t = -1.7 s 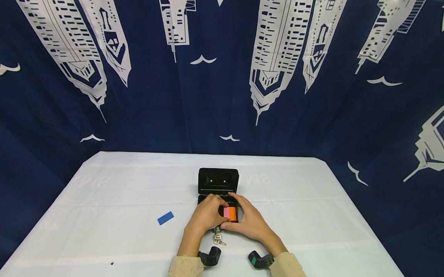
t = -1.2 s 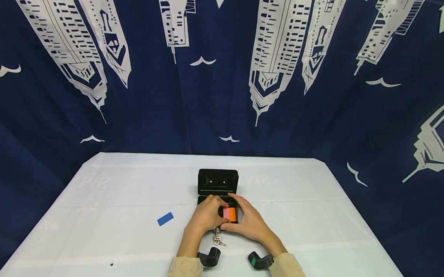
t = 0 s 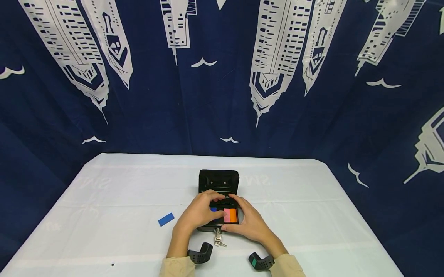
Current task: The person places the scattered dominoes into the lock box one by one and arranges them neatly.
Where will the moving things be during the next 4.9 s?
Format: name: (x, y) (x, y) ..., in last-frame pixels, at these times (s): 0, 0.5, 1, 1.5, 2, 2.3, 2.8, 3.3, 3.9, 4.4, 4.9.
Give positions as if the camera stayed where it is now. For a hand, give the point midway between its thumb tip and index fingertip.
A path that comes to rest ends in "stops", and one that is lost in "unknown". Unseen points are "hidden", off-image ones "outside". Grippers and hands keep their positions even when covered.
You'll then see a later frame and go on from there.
left hand: (230, 205) (223, 202) (216, 200) (208, 200) (198, 201) (193, 202) (183, 205) (175, 210) (178, 212) (174, 220) (175, 221)

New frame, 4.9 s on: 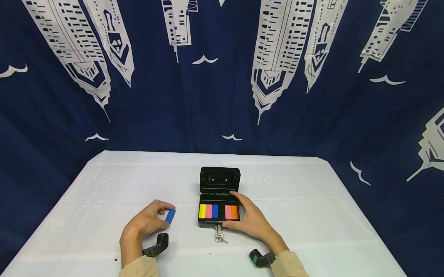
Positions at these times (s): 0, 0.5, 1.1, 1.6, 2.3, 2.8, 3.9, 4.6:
blue domino: (170, 216) (171, 213) (174, 211) (175, 208) (181, 203) (185, 200) (201, 197) (216, 201)
left hand: (177, 218) (178, 214) (181, 213) (183, 210) (189, 203) (193, 200) (208, 196) (223, 201)

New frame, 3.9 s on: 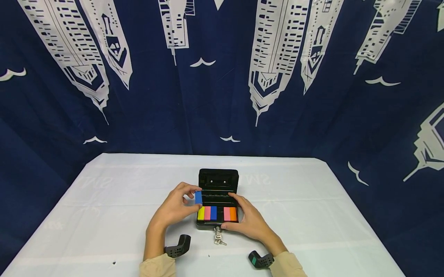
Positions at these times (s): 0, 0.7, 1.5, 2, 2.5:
blue domino: (198, 199) (214, 203) (219, 209) (221, 213) (221, 213)
left hand: (206, 198) (221, 203) (226, 209) (227, 214) (227, 215)

